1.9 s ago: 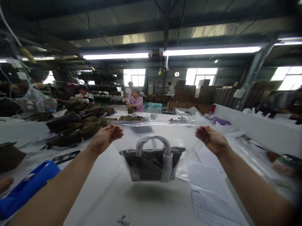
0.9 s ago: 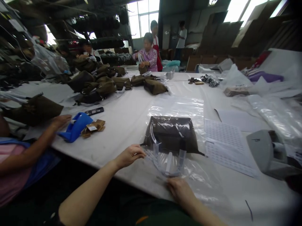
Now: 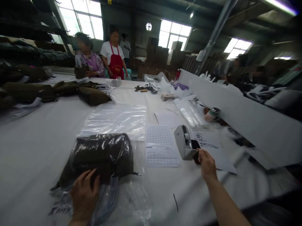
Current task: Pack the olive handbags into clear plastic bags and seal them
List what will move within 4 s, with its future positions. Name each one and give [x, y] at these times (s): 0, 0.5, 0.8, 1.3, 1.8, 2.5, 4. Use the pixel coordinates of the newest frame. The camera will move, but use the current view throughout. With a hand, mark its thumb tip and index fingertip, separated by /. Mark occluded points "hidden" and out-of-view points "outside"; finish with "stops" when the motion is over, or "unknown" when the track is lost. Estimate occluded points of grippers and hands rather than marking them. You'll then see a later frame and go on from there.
olive handbag with wrapped handles: [98, 161] [98, 159] [99, 158] [96, 162] [88, 163] [90, 167] [92, 186]
clear plastic bag: [101, 175] [101, 169] [102, 170] [101, 176] [89, 180] [89, 183] [87, 196]
left hand: [98, 177]/[94, 170] [98, 177]/[93, 170] [98, 178]/[94, 170] [95, 178]/[91, 170] [92, 182]/[79, 175] outside/[87, 216] [95, 215]/[88, 196]

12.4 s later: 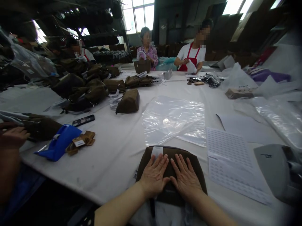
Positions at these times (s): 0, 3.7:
olive handbag with tag and white strip: [171, 173] [172, 183]
left hand: [170, 180]/[169, 161] [150, 133]/[148, 135]
right hand: [173, 176]/[171, 160] [213, 147]/[214, 145]

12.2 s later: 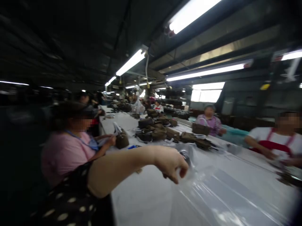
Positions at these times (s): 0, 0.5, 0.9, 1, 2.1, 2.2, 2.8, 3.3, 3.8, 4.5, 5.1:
clear plastic bag: [222, 198] outside outside outside outside outside outside outside outside outside outside
left hand: [177, 185]/[181, 182] [172, 197]/[181, 167] [189, 203]/[191, 210] [187, 201]/[189, 208] [169, 192]/[165, 183] [173, 194]/[169, 179] [184, 175]/[191, 168] [206, 153]/[214, 164] outside outside unknown

